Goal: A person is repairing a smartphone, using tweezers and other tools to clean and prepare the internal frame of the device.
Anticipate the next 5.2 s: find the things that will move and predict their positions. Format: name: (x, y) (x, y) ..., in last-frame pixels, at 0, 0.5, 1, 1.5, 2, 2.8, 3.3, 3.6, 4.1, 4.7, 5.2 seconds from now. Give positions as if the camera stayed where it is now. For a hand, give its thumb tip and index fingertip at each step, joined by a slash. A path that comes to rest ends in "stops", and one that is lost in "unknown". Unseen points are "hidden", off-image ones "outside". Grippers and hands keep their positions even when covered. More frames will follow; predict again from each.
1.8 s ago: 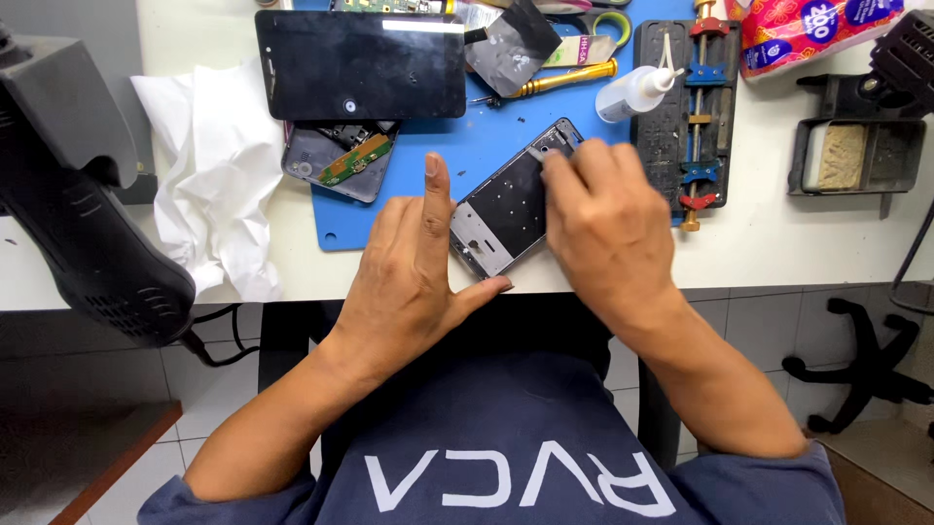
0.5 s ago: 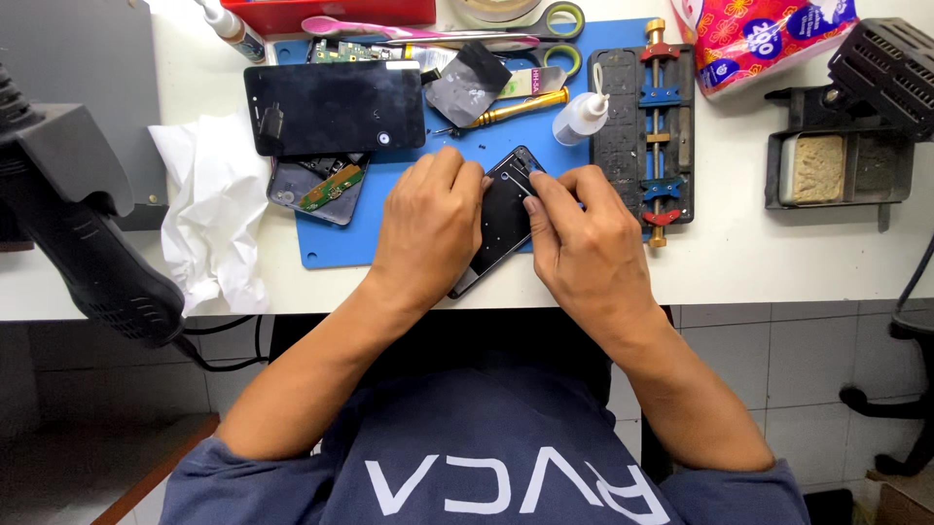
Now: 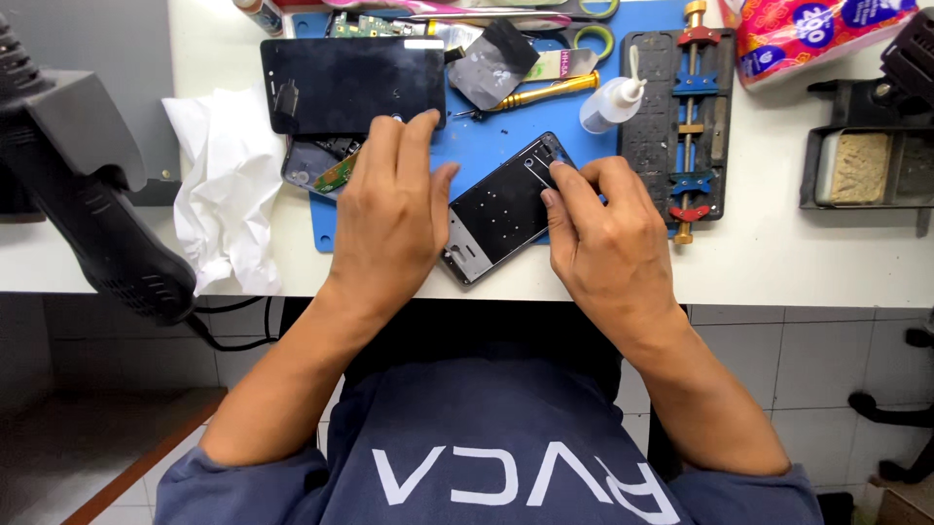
black and silver phone frame: (508, 209) (503, 207) (501, 205) (482, 210) (482, 210) (492, 204) (497, 194) stops
metal tweezers: (543, 172) (487, 198) (482, 195) (461, 196) (469, 206) (464, 211) (457, 210) (455, 203) (441, 202) (481, 201) (463, 210)
left hand: (449, 157)/(431, 147) (445, 208)/(444, 193) (445, 211)/(446, 201) (422, 178)/(423, 185) (494, 311)/(424, 184) (496, 281)/(377, 169) (501, 273)/(395, 168) (501, 275)/(395, 169) (436, 201)/(426, 161) (475, 257)/(411, 167) (500, 275)/(414, 165)
right hand: (552, 188)/(554, 172) (496, 207)/(503, 202) (494, 206)/(501, 204) (474, 201)/(473, 196) (478, 218)/(483, 204) (473, 221)/(482, 220) (469, 217)/(480, 227) (469, 212)/(476, 215) (458, 203)/(463, 197) (491, 214)/(498, 197) (475, 219)/(481, 214)

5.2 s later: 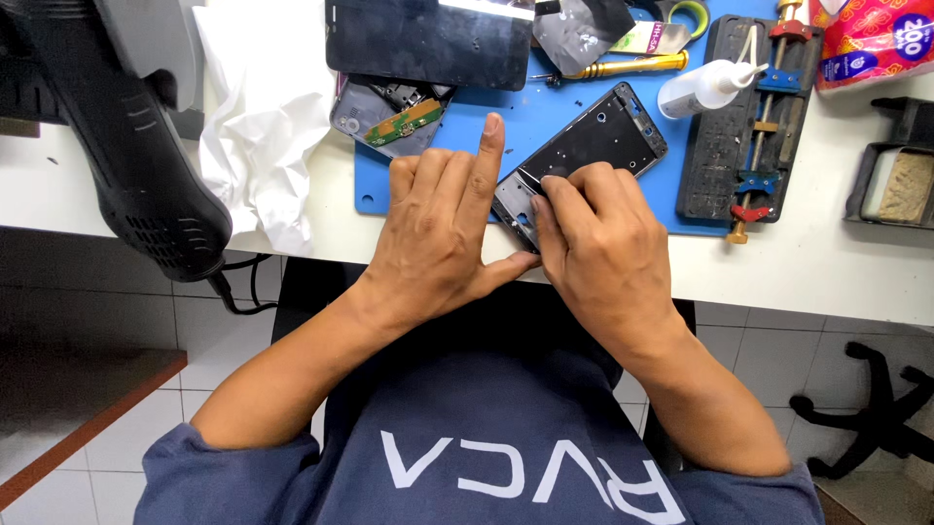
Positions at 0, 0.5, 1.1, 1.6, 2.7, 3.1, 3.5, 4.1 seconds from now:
metal tweezers: (531, 182) (514, 192) (518, 186) (533, 177) (513, 190) (515, 190) (538, 167) (508, 202)
left hand: (549, 256)/(493, 124) (532, 244)/(484, 122) (536, 251)/(487, 121) (545, 249)/(486, 122) (528, 252)/(475, 122) (527, 247)/(473, 123) (544, 257)/(470, 123) (540, 248)/(476, 128)
right hand: (543, 193)/(550, 188) (526, 198)/(528, 195) (531, 196)/(533, 191) (544, 185)/(553, 201) (527, 194)/(538, 213) (528, 193)/(536, 207) (557, 170)/(569, 194) (552, 189)/(538, 208)

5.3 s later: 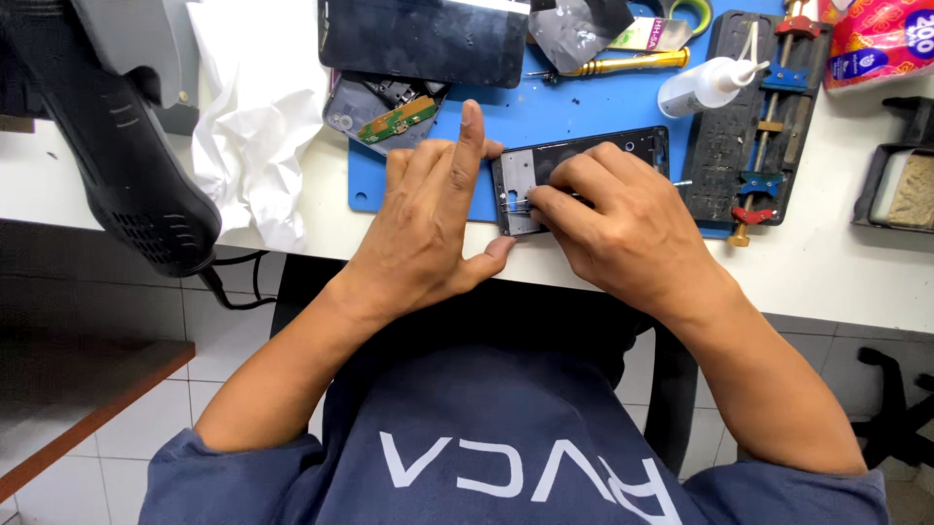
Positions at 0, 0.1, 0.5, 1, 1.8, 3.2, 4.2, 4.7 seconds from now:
left hand: (510, 240)/(472, 113) (513, 239)/(472, 114) (513, 242)/(475, 113) (510, 243)/(476, 114) (514, 243)/(484, 119) (510, 238)/(485, 115) (519, 243)/(503, 156) (509, 241)/(502, 149)

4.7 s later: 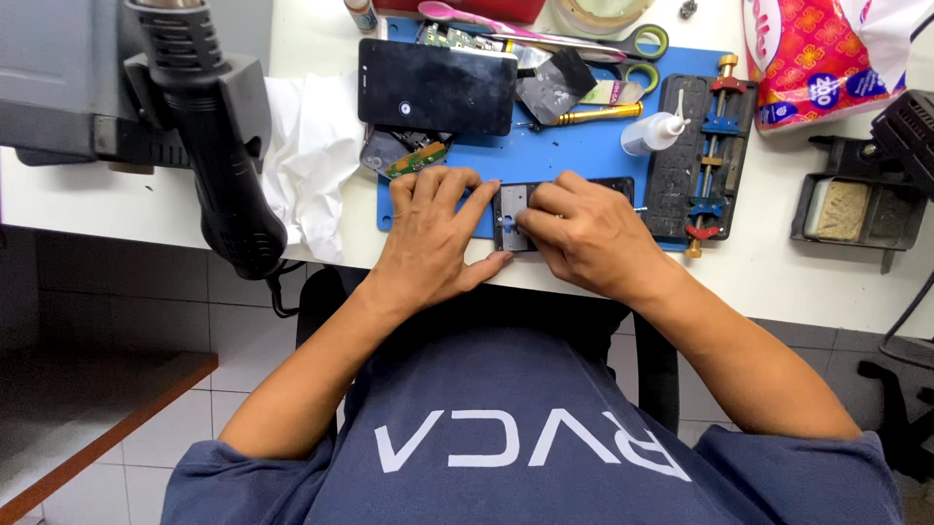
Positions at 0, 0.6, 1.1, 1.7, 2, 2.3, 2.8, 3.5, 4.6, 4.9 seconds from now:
black and silver phone frame: (563, 216) (564, 216) (565, 217) (567, 215) (562, 213) (557, 201) stops
metal tweezers: (512, 223) (510, 222) (507, 236) (515, 245) (544, 200) (560, 183) (568, 179) (513, 184) (541, 208) (534, 173)
left hand: (502, 254)/(495, 183) (499, 254)/(497, 182) (500, 252)/(496, 183) (499, 250)/(497, 181) (494, 239)/(508, 167) (495, 200)/(500, 155) (504, 215)/(519, 205) (519, 253)/(530, 231) (499, 198)/(499, 222) (523, 218)/(511, 188)
right hand: (529, 212)/(533, 223) (527, 222)/(533, 232) (524, 229)/(532, 239) (529, 235)/(538, 245) (559, 205)/(557, 200) (571, 193)/(571, 184) (575, 192)/(585, 183) (523, 191)/(525, 187) (554, 206)/(553, 215) (550, 175)/(550, 173)

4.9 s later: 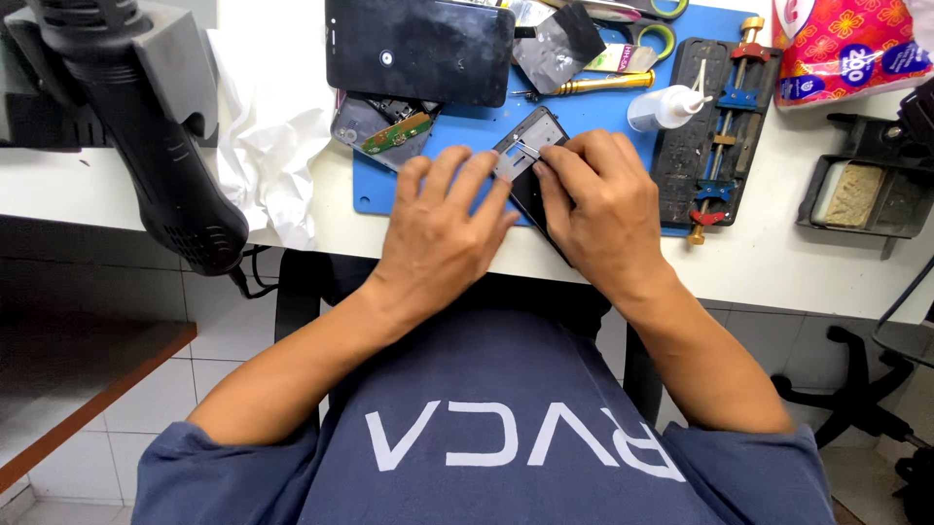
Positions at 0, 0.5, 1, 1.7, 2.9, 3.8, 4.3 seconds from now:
metal tweezers: (530, 153) (528, 147) (556, 124) (557, 144) (627, 178) (627, 175) (656, 176)
left hand: (516, 204)/(503, 171) (519, 220)/(519, 191) (519, 224)/(516, 193) (516, 224)/(516, 190) (564, 138)/(571, 146) (506, 163)/(497, 120) (518, 147)/(534, 99)
right hand: (547, 156)/(547, 154) (542, 154)/(543, 152) (567, 132)/(567, 135) (568, 150)/(569, 145) (598, 187)/(625, 151) (599, 186)/(596, 179) (604, 169)/(637, 118)

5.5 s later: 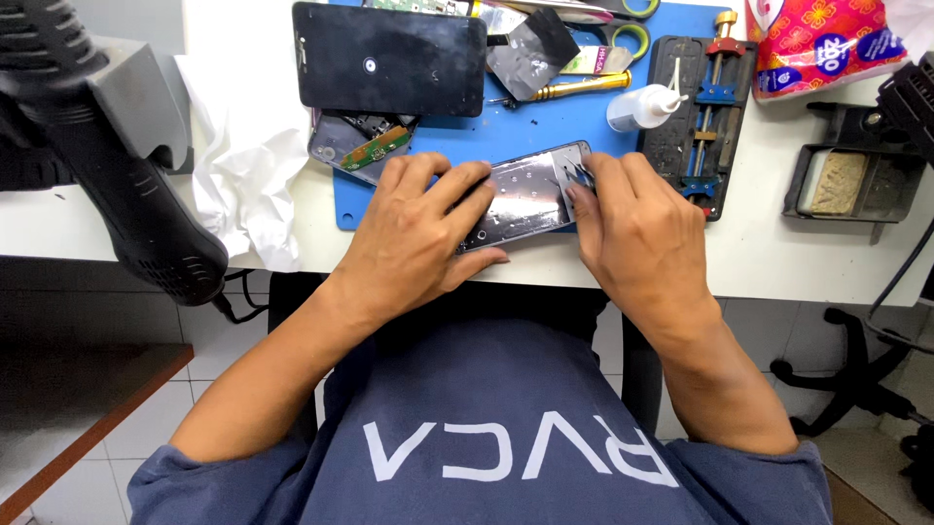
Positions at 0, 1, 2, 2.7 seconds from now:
metal tweezers: (579, 175) (526, 164) (567, 157) (579, 140)
right hand: (578, 182)/(588, 154) (555, 162)/(548, 161) (582, 173)/(582, 158) (588, 155)/(591, 140)

